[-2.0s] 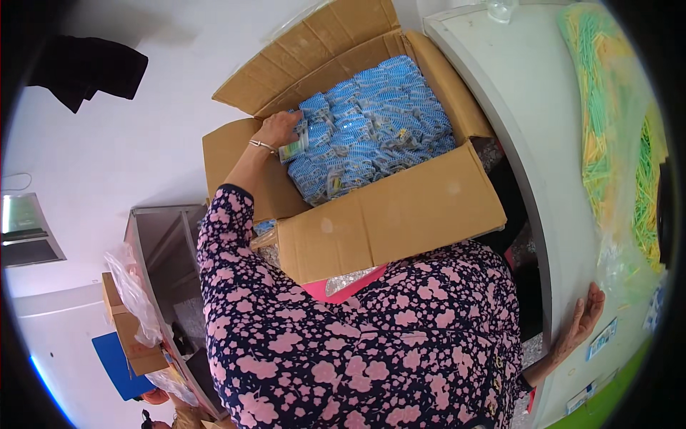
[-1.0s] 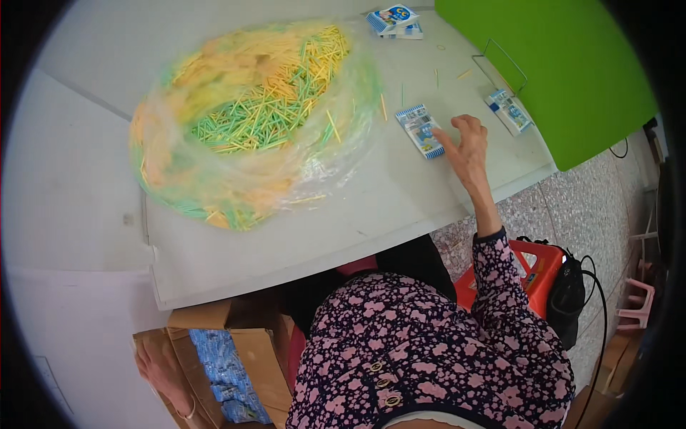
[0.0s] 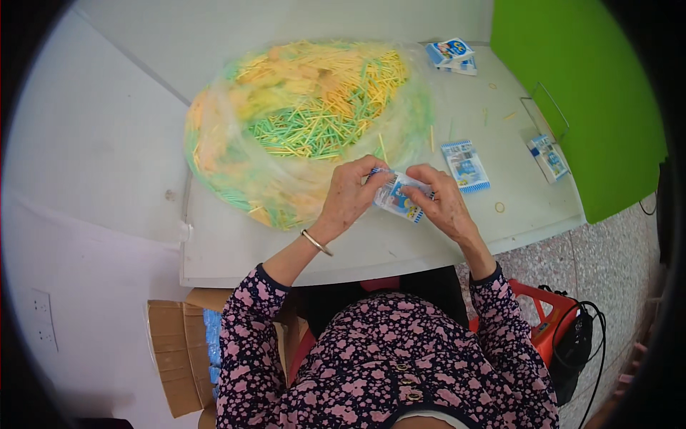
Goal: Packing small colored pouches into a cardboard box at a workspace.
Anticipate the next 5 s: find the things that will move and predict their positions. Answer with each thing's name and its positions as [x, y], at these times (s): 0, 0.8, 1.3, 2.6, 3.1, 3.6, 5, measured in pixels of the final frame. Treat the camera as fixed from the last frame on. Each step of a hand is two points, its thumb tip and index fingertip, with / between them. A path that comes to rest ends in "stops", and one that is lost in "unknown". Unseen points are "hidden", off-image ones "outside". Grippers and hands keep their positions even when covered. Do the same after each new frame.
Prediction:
blue-striped plastic pouch: [403, 197] [378, 205] [373, 191] [377, 184] [378, 180] [356, 190] [322, 246]
left hand: [389, 182]/[386, 175] [365, 175]/[364, 171] [361, 166]/[359, 165] [310, 136]/[308, 123] [299, 126]/[292, 118] [281, 182]/[280, 158] [291, 201]/[294, 177]
right hand: [407, 189]/[411, 177] [373, 189]/[381, 193] [375, 183]/[382, 188] [386, 176]/[385, 186] [386, 174]/[384, 183] [362, 172]/[365, 172] [327, 230]/[329, 226]

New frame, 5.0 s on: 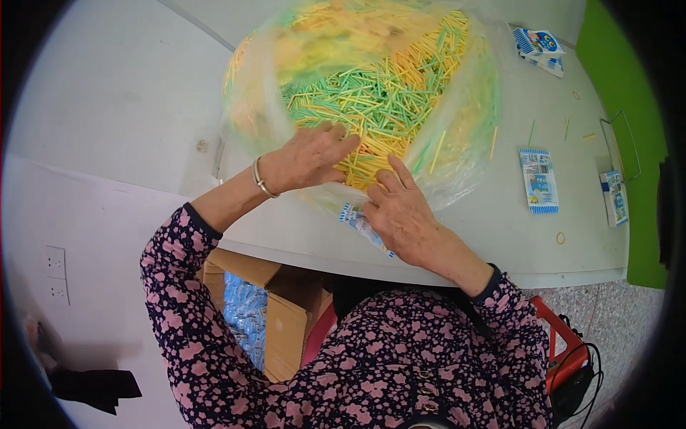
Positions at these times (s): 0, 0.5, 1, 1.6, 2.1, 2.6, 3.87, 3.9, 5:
large clear bag of yellow and green sticks: [362, 99] [362, 98] [342, 92] [344, 75] [355, 84] [362, 89] stops
blue-striped plastic pouch: [368, 228] [383, 151] [332, 9] [397, 151] [394, 201] [403, 206] [424, 122] [424, 123] [427, 89]
bunch of yellow sticks: hidden hidden hidden hidden hidden hidden [354, 70] [356, 73] [386, 101]
left hand: [341, 173]/[349, 146] [346, 219]/[352, 207] [375, 158]/[383, 143] [364, 165]/[370, 146] [363, 162]/[361, 155] [379, 142]/[377, 131] [353, 59]/[365, 67] [351, 59]/[364, 66] [369, 77]/[388, 85]
right hand: [378, 216]/[381, 212] [373, 149]/[391, 146] [322, 12]/[351, 21] [386, 151]/[405, 148] [396, 198]/[402, 193] [408, 205]/[412, 199] [434, 127]/[430, 134] [434, 126]/[430, 133] [442, 95]/[435, 94]

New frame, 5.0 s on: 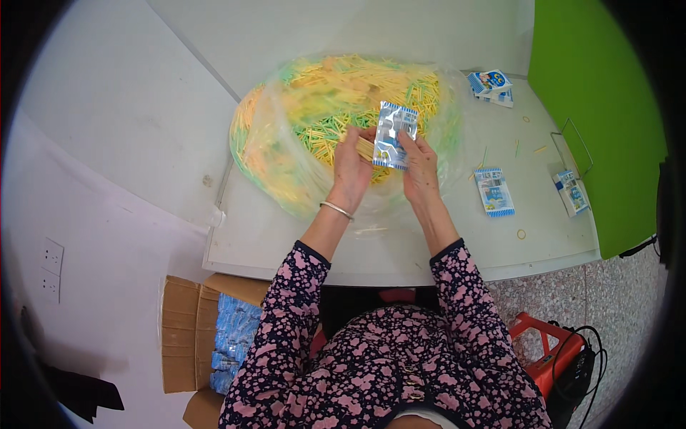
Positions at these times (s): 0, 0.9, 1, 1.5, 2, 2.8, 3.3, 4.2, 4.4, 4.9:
blue-striped plastic pouch: [396, 135] [398, 181] [399, 182] [395, 176] [395, 169] [439, 207] stops
blue-striped plastic pouch: [494, 192] [494, 192] [494, 192] [494, 192] [494, 192] [490, 190] [495, 191] [432, 176] [411, 178] [406, 178]
bunch of yellow sticks: [363, 148] [371, 139] [374, 142] [395, 174] [397, 174] [440, 215] stops
left hand: [348, 125]/[363, 130] [365, 115]/[390, 128] [372, 122]/[394, 135] [377, 141]/[388, 140] [394, 157]/[392, 140] [441, 192]/[435, 174] [363, 159]/[349, 142] [347, 129]/[341, 131] [346, 118]/[351, 125] [356, 109]/[365, 118]
right hand: [402, 133]/[397, 133] [404, 175]/[397, 181] [405, 175]/[397, 181] [404, 171]/[397, 175] [401, 180]/[395, 178] [478, 190]/[488, 183] [502, 190]/[510, 184] [437, 173]/[436, 175] [413, 174]/[412, 177] [407, 175]/[404, 181]

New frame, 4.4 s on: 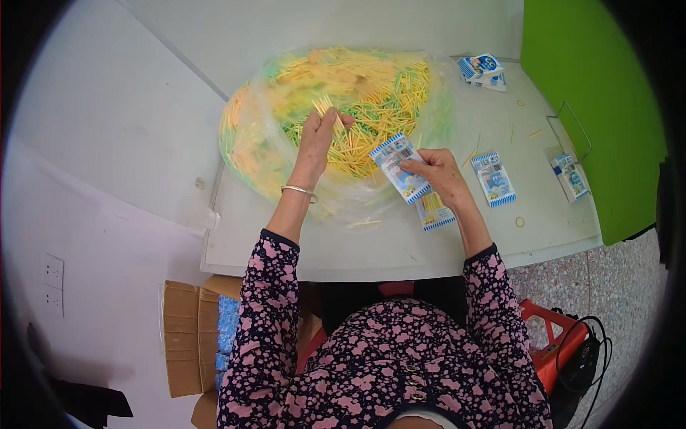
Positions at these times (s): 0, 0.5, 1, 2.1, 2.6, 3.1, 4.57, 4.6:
blue-striped plastic pouch: [403, 168] [398, 169] [398, 174] [390, 162] [414, 146] [421, 141] [401, 170] [402, 170]
bunch of yellow sticks: [328, 112] [338, 110] [368, 130] [390, 164] [417, 149] [427, 143] [401, 172] [401, 173]
left hand: [334, 110]/[340, 118] [342, 101]/[352, 109] [373, 126]/[386, 131] [380, 143]/[382, 129] [368, 159]/[365, 145] [361, 154]/[360, 149] [386, 134]/[392, 134] [387, 133]/[392, 132]
right hand: [405, 164]/[404, 168] [399, 166]/[397, 172] [399, 171]/[393, 175] [393, 159]/[384, 160] [416, 155]/[410, 154] [424, 151]/[418, 147] [403, 173]/[394, 172] [403, 173]/[394, 172]

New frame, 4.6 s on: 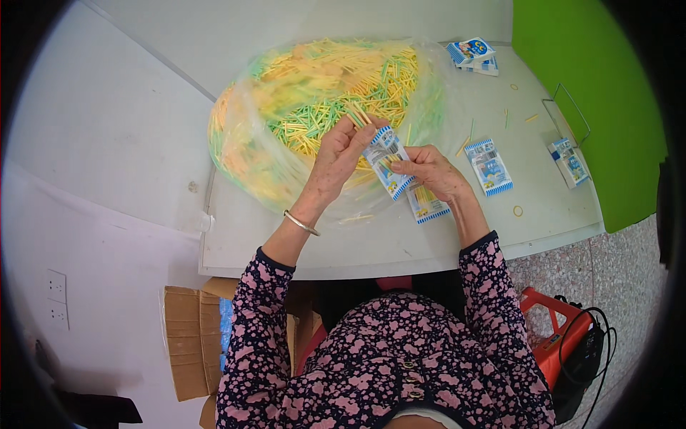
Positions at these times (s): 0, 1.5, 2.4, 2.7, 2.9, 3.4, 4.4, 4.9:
blue-striped plastic pouch: [389, 163] [413, 137] [414, 138] [412, 141] [401, 150] [388, 168] [408, 177] [416, 175]
bunch of yellow sticks: [390, 165] [415, 141] [416, 141] [414, 145] [403, 154] [390, 172] [409, 181] [417, 180]
left hand: [371, 126]/[378, 125] [367, 207]/[368, 194] [377, 175]/[375, 173] [370, 164]/[368, 162] [345, 142]/[342, 140] [359, 124]/[354, 110] [413, 171]/[405, 139] [415, 181]/[407, 153]
right hand: [392, 166]/[383, 165] [415, 145]/[406, 135] [418, 145]/[410, 140] [416, 150]/[408, 144] [407, 157]/[398, 153] [394, 173]/[386, 174] [417, 181]/[407, 177] [425, 180]/[417, 174]

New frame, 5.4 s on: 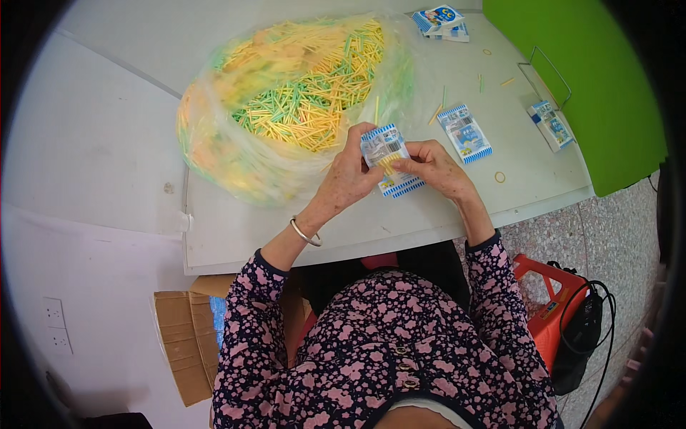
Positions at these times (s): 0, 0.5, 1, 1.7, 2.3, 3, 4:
blue-striped plastic pouch: [389, 159] [385, 171] [388, 176] stops
blue-striped plastic pouch: [464, 133] [460, 130] [469, 117] [379, 164] [389, 131] [388, 128] [333, 87]
left hand: [382, 166]/[373, 131] [378, 172]/[374, 134] [394, 163]/[388, 131] [367, 156]/[367, 150] [327, 135]/[322, 110] [310, 117]/[310, 106] [314, 91]/[318, 89]
right hand: [395, 163]/[387, 159] [443, 138]/[452, 129] [473, 124]/[481, 119] [384, 159]/[385, 158] [400, 133]/[400, 142] [399, 131]/[397, 137] [333, 87]/[327, 81]

